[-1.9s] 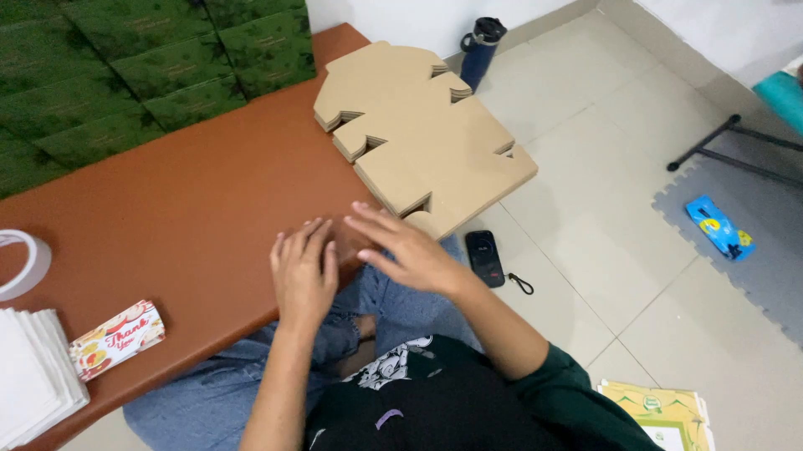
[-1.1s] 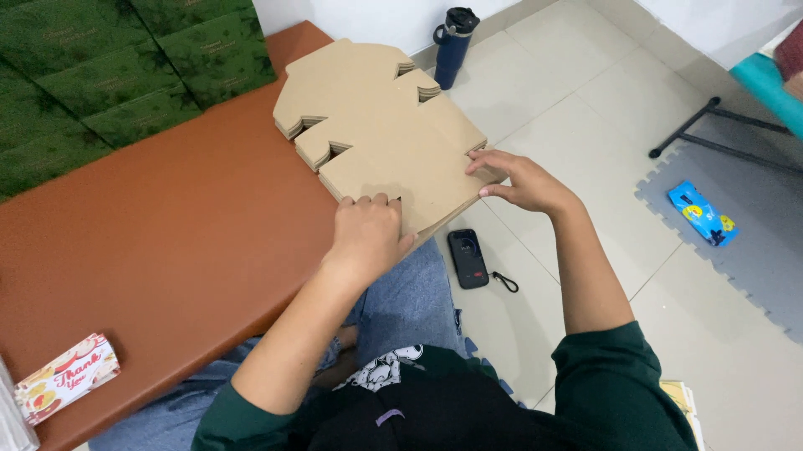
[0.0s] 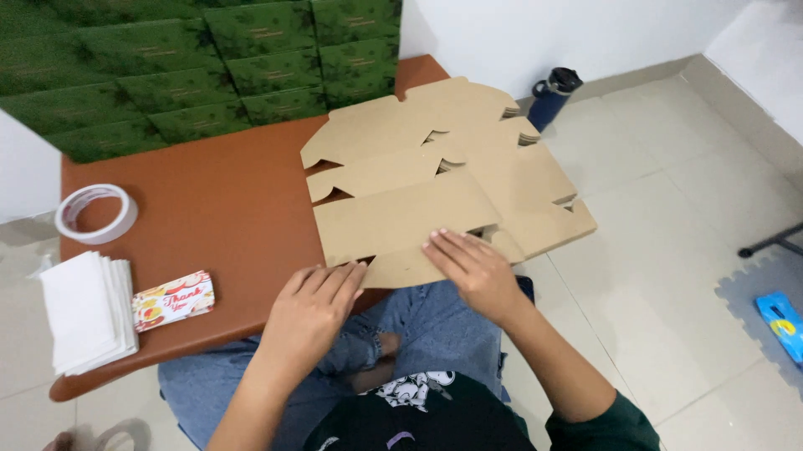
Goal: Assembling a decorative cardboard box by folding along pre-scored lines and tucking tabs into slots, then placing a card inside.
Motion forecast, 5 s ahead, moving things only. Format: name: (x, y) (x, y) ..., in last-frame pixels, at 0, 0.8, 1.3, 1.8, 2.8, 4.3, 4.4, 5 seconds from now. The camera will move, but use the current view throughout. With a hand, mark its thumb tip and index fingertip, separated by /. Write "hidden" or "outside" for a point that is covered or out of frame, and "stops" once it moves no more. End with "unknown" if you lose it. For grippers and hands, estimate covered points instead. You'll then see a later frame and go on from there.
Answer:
green and brown cardboard box blank: (399, 194) (298, 212) (305, 205) (303, 207) (287, 206) (293, 228) (290, 229) (291, 209)
left hand: (357, 294)/(358, 261) (301, 287)/(306, 287) (295, 258)/(295, 255) (295, 266)/(292, 251) (308, 292)/(276, 251) (245, 333)/(270, 290) (232, 331)/(261, 300) (228, 233)/(196, 203)
right hand: (444, 257)/(426, 243) (456, 445)/(394, 433) unknown

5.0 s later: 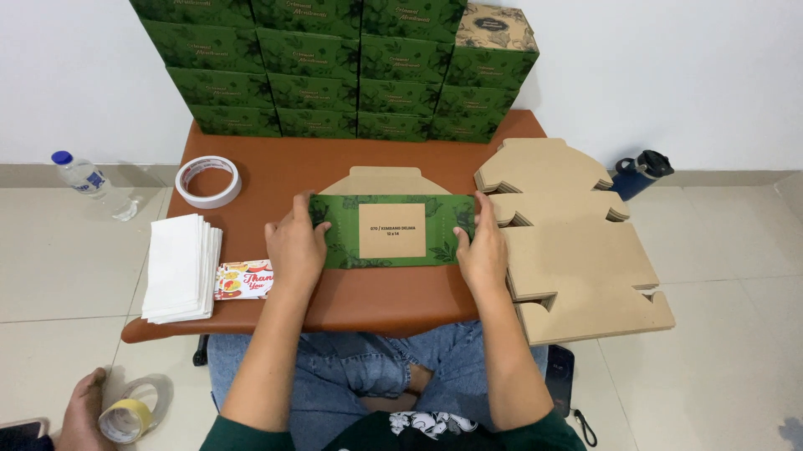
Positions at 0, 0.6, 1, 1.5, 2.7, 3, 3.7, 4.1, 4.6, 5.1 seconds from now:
green and brown cardboard box blank: (391, 223) (388, 219) (393, 223) (389, 219) (394, 185) (390, 227) (386, 207) (383, 211) (385, 207) (384, 203)
left hand: (327, 227)/(311, 194) (335, 232)/(343, 205) (328, 223)/(308, 185) (343, 225)/(331, 179) (327, 191)/(334, 178) (314, 251)/(341, 234) (328, 206)/(315, 197) (324, 210)/(307, 189) (362, 210)/(371, 190) (351, 212)/(348, 172)
right hand: (459, 233)/(480, 194) (411, 231)/(427, 206) (342, 248)/(339, 209) (423, 213)/(435, 190) (463, 190)/(445, 177) (472, 234)/(436, 228) (436, 197)/(439, 194) (434, 199)/(443, 193) (405, 203)/(413, 181) (368, 207)/(368, 181)

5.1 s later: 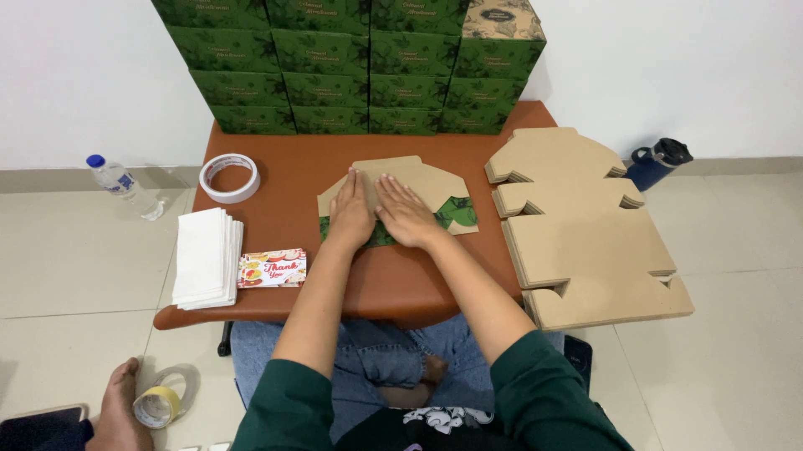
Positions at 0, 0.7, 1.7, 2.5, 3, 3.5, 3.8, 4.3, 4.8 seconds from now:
left hand: (362, 213)/(358, 175) (368, 180)/(361, 162) (337, 159)/(335, 149) (390, 190)/(388, 183) (388, 186)/(388, 171) (380, 184)/(386, 166) (382, 185)/(387, 167) (359, 199)/(330, 179) (357, 194)/(339, 166)
right hand: (378, 206)/(378, 182) (417, 175)/(411, 158) (371, 195)/(368, 171) (426, 184)/(430, 163) (434, 189)/(455, 171) (399, 215)/(409, 191) (403, 192)/(411, 170) (395, 176)/(385, 160) (395, 172)/(385, 158)

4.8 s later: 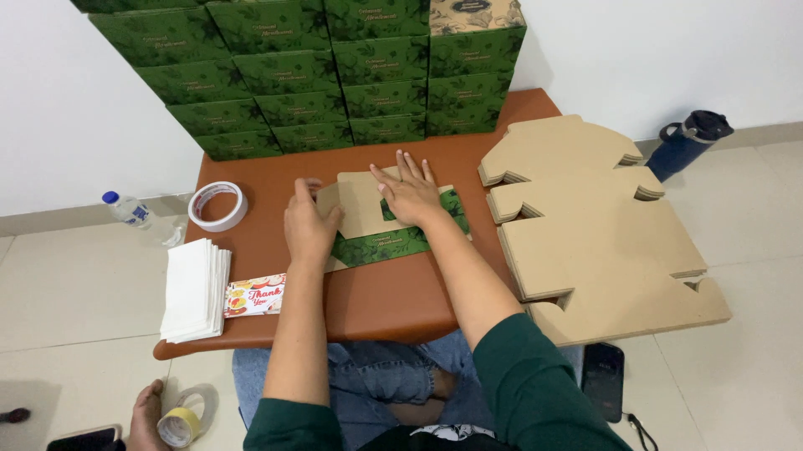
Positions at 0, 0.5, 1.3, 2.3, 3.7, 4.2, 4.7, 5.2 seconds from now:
green and brown cardboard box blank: (386, 217) (383, 219) (386, 220) (376, 216) (352, 234) (343, 234) stops
left hand: (339, 211)/(318, 185) (380, 238)/(356, 213) (376, 190)/(355, 170) (327, 167)/(320, 163) (285, 230)/(270, 224) (417, 256)/(446, 247) (412, 224)/(430, 203) (416, 243)/(440, 237)
right hand: (382, 183)/(372, 168) (382, 184)/(373, 169) (383, 186)/(372, 170) (388, 284)/(391, 257) (457, 250)/(458, 226) (454, 307)/(458, 285) (449, 287)/(467, 246) (442, 279)/(448, 251)

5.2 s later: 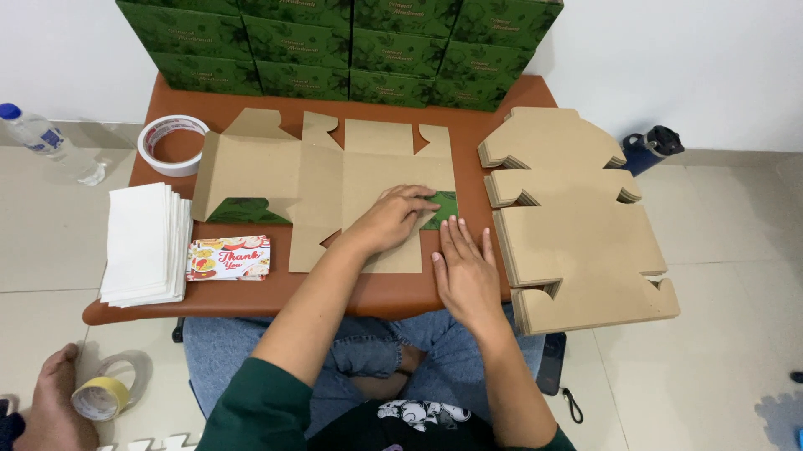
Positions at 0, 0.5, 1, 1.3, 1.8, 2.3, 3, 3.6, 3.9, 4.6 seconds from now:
green and brown cardboard box blank: (333, 192) (332, 191) (331, 191) (334, 186) (327, 182) (329, 179) (329, 176) (328, 172) (330, 169) (332, 163)
left hand: (411, 214)/(435, 211) (405, 210)/(433, 206) (422, 193)/(432, 193) (400, 214)/(389, 193) (385, 265)/(379, 226) (381, 259)/(384, 222) (355, 262)/(327, 226) (332, 258)/(307, 189) (346, 251)/(337, 198) (351, 232)/(336, 198)
right hand: (435, 254)/(442, 226) (413, 278)/(417, 232) (412, 277)/(418, 237) (423, 244)/(421, 234) (413, 215)/(424, 196) (390, 247)/(390, 223) (410, 241)/(409, 217) (407, 242)/(407, 219) (407, 240)/(407, 216) (413, 230)/(409, 212)

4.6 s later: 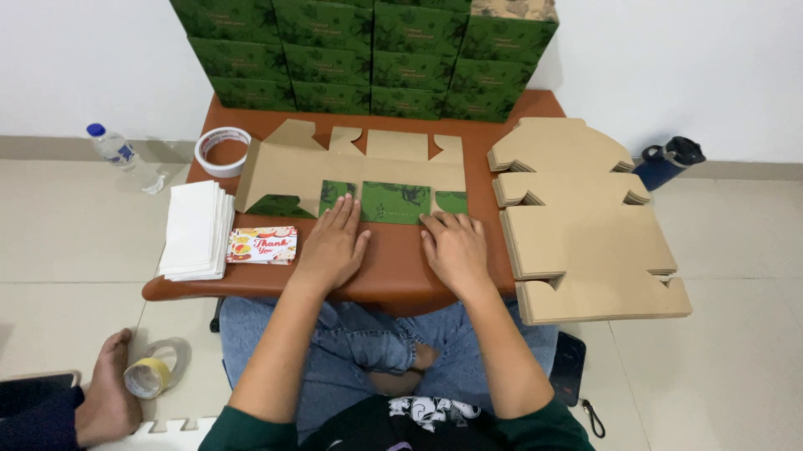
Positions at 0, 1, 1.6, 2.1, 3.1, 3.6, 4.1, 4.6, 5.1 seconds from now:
green and brown cardboard box blank: (354, 173) (388, 204) (388, 209) (386, 222) (379, 213) (377, 216) (372, 213) stops
left hand: (369, 234)/(357, 204) (282, 170)/(288, 169) (341, 227)/(301, 189) (385, 247)/(352, 209) (399, 260)/(382, 224) (408, 272)/(384, 226) (408, 275)/(370, 210) (408, 276)/(397, 235) (409, 276)/(396, 235)
right hand: (425, 235)/(422, 218) (447, 306)/(456, 266) (358, 326)/(365, 276) (468, 306)/(481, 285) (409, 309)/(417, 269) (432, 290)/(447, 268) (409, 293)/(413, 261) (408, 268)/(415, 238) (401, 226)/(402, 205)

